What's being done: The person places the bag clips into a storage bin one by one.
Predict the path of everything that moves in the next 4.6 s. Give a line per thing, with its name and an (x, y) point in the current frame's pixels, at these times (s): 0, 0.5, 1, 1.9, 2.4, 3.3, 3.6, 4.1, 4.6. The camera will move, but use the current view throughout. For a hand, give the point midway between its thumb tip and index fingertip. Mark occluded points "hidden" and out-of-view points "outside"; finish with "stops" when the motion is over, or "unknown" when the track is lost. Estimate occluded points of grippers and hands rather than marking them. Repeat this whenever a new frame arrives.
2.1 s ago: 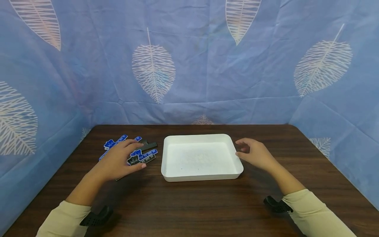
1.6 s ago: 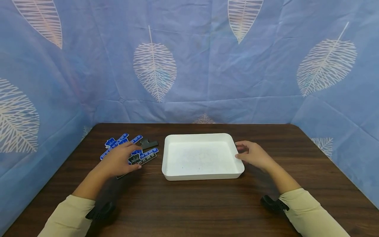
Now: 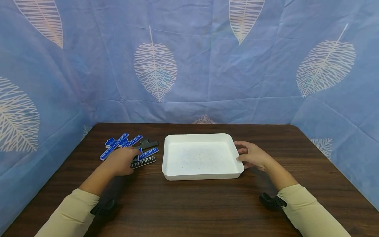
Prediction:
black piano-key bag clip: (134, 164) (134, 162) (136, 157) (150, 151) (159, 150) (169, 151) (172, 150) (177, 151) (184, 151)
left hand: (141, 163) (140, 160) (142, 156) (156, 150) (165, 149) (175, 150) (178, 149) (183, 150) (190, 150)

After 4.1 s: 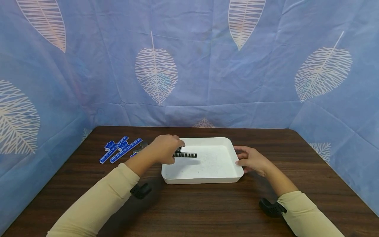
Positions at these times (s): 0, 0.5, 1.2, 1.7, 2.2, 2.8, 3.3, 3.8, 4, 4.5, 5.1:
black piano-key bag clip: (177, 153) (184, 154) (191, 153) (199, 151) stops
left hand: (183, 152) (190, 153) (198, 152) (205, 151) (206, 152) (206, 152) (206, 150) (203, 147) (201, 145) (195, 146) (186, 147)

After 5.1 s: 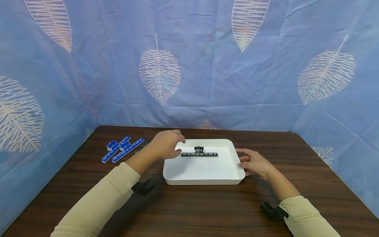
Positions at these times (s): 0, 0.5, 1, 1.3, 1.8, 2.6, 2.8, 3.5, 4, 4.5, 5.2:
blue piano-key bag clip: (140, 159) (140, 159) (140, 159) (140, 159) (140, 159) (142, 159) (141, 159) (143, 161) (142, 158) (143, 155) (152, 153)
left hand: (188, 148) (178, 150) (166, 150) (159, 152) (152, 152) (148, 158) (148, 159) (149, 161) (149, 159) (149, 155) (158, 153)

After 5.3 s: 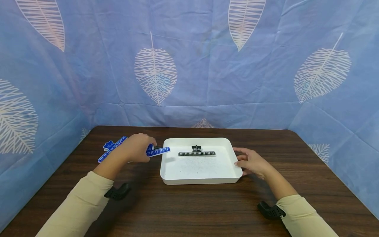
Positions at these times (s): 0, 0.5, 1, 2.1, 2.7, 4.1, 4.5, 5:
blue piano-key bag clip: (150, 153) (160, 152) (169, 153) (183, 155) (188, 159) (189, 164) stops
left hand: (157, 153) (168, 152) (177, 153) (190, 156) (196, 161) (196, 162) (197, 160) (194, 158)

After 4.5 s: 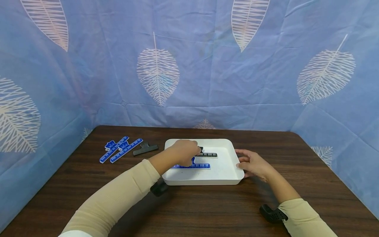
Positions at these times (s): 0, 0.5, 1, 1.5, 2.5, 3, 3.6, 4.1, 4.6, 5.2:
left hand: (199, 160) (196, 159) (190, 157) (179, 155) (161, 153) (150, 151) (150, 149) stops

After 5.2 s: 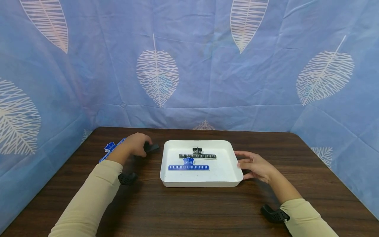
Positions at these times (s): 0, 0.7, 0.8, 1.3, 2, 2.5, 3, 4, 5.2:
plain black bag clip: (147, 149) (152, 142) (155, 142) (170, 145) (177, 145) (179, 144) (180, 144) (179, 153) (179, 153)
left hand: (152, 149) (158, 144) (161, 144) (175, 147) (183, 147) (185, 146) (186, 146) (184, 152) (183, 149)

